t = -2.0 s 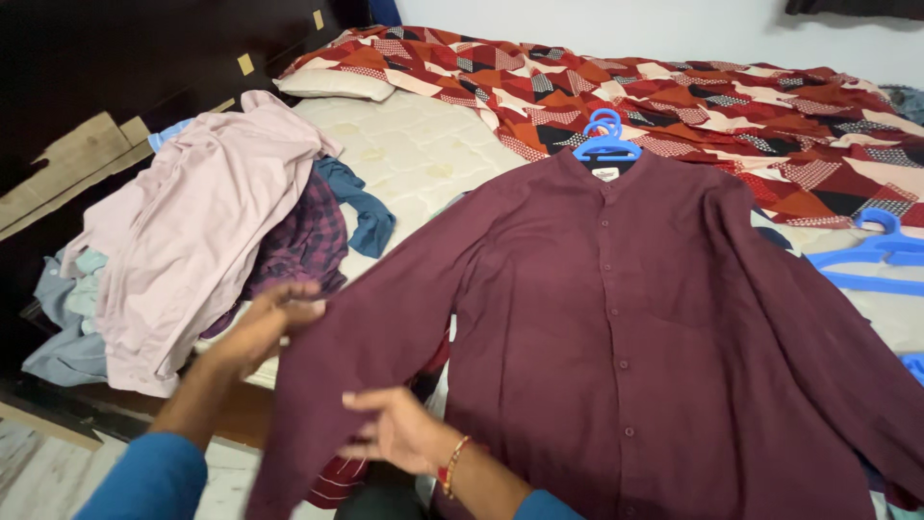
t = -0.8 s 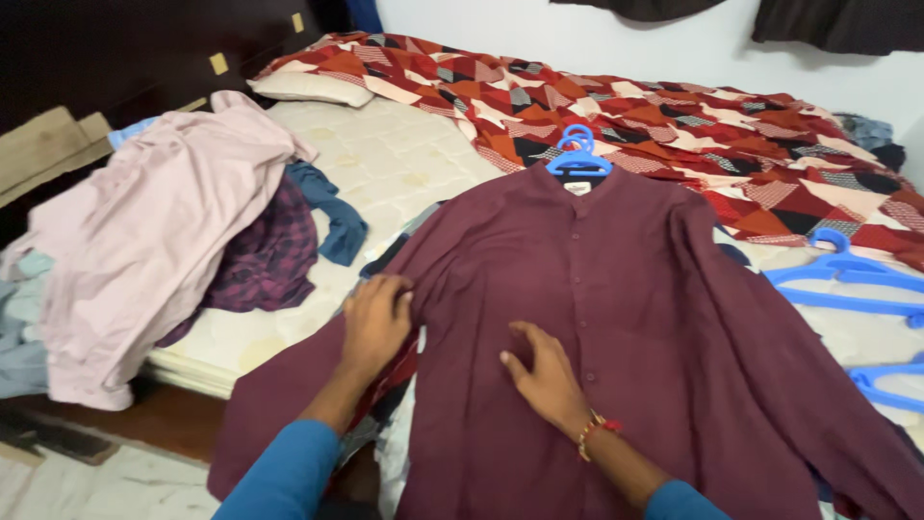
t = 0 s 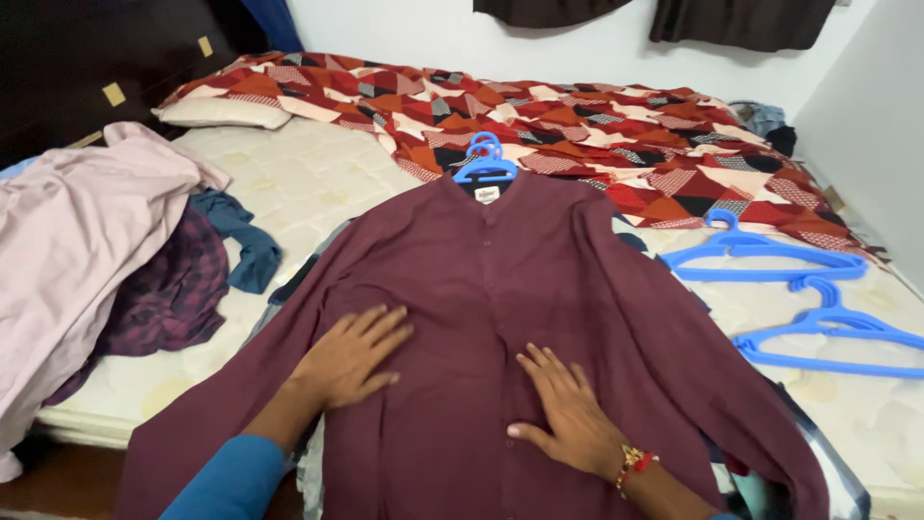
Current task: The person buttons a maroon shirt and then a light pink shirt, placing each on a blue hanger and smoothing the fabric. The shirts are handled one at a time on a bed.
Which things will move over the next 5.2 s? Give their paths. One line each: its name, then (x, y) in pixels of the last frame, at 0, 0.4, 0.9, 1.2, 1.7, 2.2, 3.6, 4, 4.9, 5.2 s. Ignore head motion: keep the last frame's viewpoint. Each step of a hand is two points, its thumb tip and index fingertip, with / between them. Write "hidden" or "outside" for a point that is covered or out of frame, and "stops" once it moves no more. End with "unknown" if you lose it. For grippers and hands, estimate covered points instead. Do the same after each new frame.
maroon shirt: (500, 354) (506, 361) (495, 355) (491, 348) stops
left hand: (395, 367)/(400, 321) (359, 384)/(380, 344) (507, 369)/(511, 335) (571, 389)/(570, 342) (580, 383)/(572, 347) (661, 309)/(656, 322) (591, 270)/(606, 290) (612, 271)/(612, 294) (628, 282)/(615, 283) (690, 334)/(681, 283)
right hand: (511, 430)/(520, 352) outside/(598, 414) (691, 393)/(715, 359) (708, 387)/(711, 365) (800, 340)/(803, 348) (706, 335)/(718, 335) (649, 251)/(651, 252) (674, 228)/(682, 230) (741, 303)/(747, 317) (760, 366)/(774, 374)

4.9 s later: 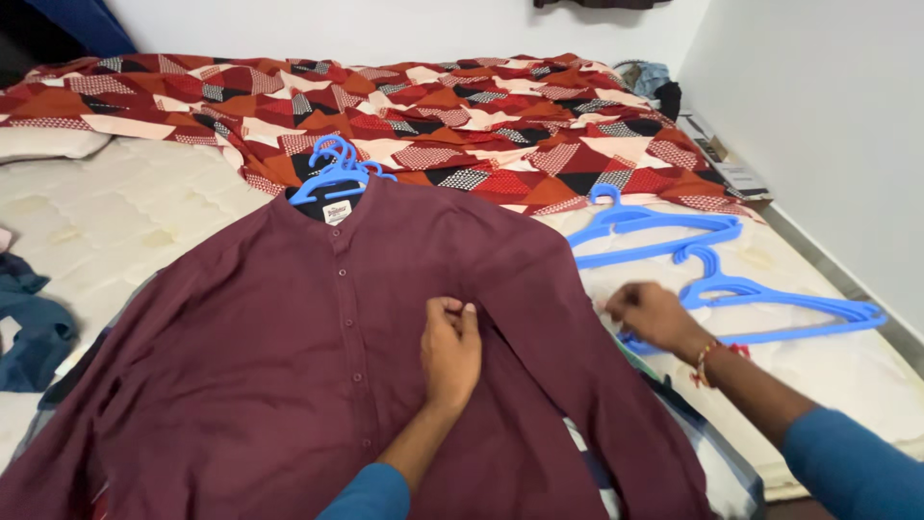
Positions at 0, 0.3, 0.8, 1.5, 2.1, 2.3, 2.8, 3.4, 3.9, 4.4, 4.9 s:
maroon shirt: (357, 387) (359, 389) (359, 398) (355, 403) (368, 403) (360, 412) stops
left hand: (469, 307)/(457, 308) (534, 365)/(515, 307) (561, 393)/(565, 340) (558, 395)/(545, 346) (517, 479)/(513, 408) (428, 440)/(411, 374) (206, 412)/(182, 347) (194, 435)/(168, 380) outside/(251, 487) outside/(316, 460) outside/(355, 502)
right hand: (603, 305)/(613, 317) (625, 377)/(642, 381) (689, 416)/(688, 425) (766, 489)/(742, 471) (714, 414)/(727, 391) (541, 427)/(541, 375) (459, 365)/(459, 308) (483, 372)/(542, 310) outside/(465, 470) outside/(479, 459) outside/(482, 495)

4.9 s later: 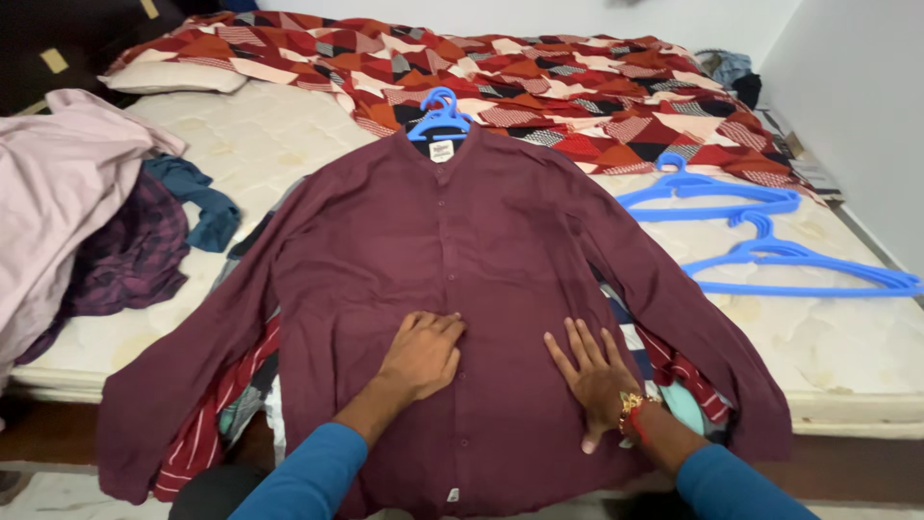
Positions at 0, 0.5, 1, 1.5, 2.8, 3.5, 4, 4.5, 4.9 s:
light pink shirt: (55, 195) (55, 195) (55, 195) (55, 195) outside outside outside outside outside
left hand: (456, 351)/(461, 323) (429, 347)/(428, 317) (243, 318)/(237, 275) (39, 330)/(1, 282) (67, 346)/(58, 324) (58, 287)/(46, 278) outside/(36, 300) outside (45, 311)/(4, 294)
right hand: (593, 456)/(550, 334) (539, 382)/(538, 332) (403, 284)/(400, 232) (210, 305)/(156, 244) (137, 239)/(151, 234) (36, 369)/outside (166, 237)/(170, 258) (48, 313)/(57, 308) outside

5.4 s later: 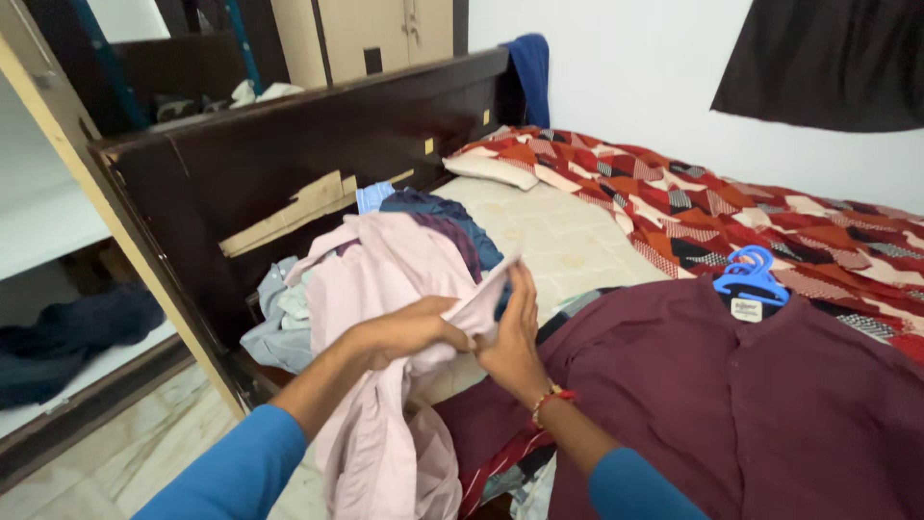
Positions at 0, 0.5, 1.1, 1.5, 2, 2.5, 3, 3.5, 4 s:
light pink shirt: (390, 347) (427, 381) (529, 358) (765, 320) outside outside outside outside (922, 482)
left hand: (469, 343)/(486, 328) (403, 302)/(412, 255) (482, 206)/(420, 156) (545, 59)/(564, 25) outside outside outside (877, 225)/(858, 228) (817, 260)/(789, 255)
right hand: (468, 330)/(514, 267) (532, 250)/(513, 225) (795, 105)/(729, 100) outside unknown

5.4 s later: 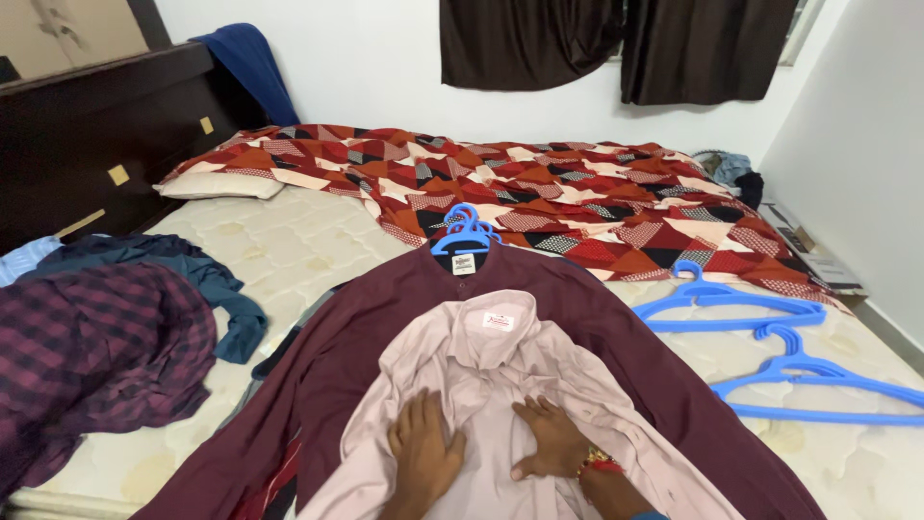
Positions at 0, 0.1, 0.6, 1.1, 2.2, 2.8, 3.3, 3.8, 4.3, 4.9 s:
light pink shirt: (491, 433) (495, 435) (513, 451) (513, 455) (530, 407) stops
left hand: (463, 435)/(434, 392) (473, 418)/(443, 375) (520, 412)/(508, 363) (517, 416)/(510, 369) (523, 413)/(512, 370) (700, 358)/(686, 327) (687, 369)/(666, 339) (678, 378)/(684, 351) (698, 332)/(694, 302) (676, 315)/(664, 315)
right hand: (516, 479)/(517, 403) (516, 480)/(518, 404) (521, 484)/(517, 412) (517, 458)/(521, 415) (677, 455)/(705, 400) (671, 432)/(699, 408) (697, 407)/(695, 410) (701, 401)/(685, 404) (696, 416)/(703, 397) (695, 417)/(702, 399)

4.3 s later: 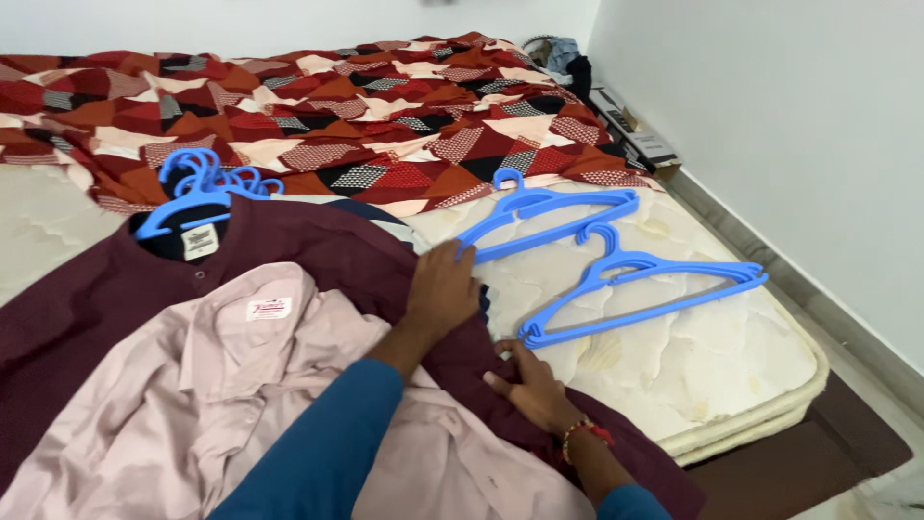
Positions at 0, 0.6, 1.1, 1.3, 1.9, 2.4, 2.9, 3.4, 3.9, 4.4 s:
light pink shirt: (253, 422) (253, 422) (253, 422) (253, 422) (253, 422) (253, 422) (253, 422) (253, 422) outside outside
blue plastic hanger: (534, 207) (536, 204) (535, 164) (511, 158) (342, 253) (335, 370) (409, 362) (355, 379) (337, 410) (382, 381)
left hand: (481, 280)/(475, 244) (466, 259)/(455, 261) (460, 231)/(452, 229) (413, 241)/(406, 228) (148, 464)/(143, 435) outside outside outside outside outside
right hand: (487, 379)/(497, 350) (483, 382)/(495, 355) (483, 380)/(496, 352) (484, 378)/(496, 348) (484, 365)/(488, 354) outside/(311, 506) (387, 515)/(374, 500) outside/(284, 519) outside outside/(318, 512)

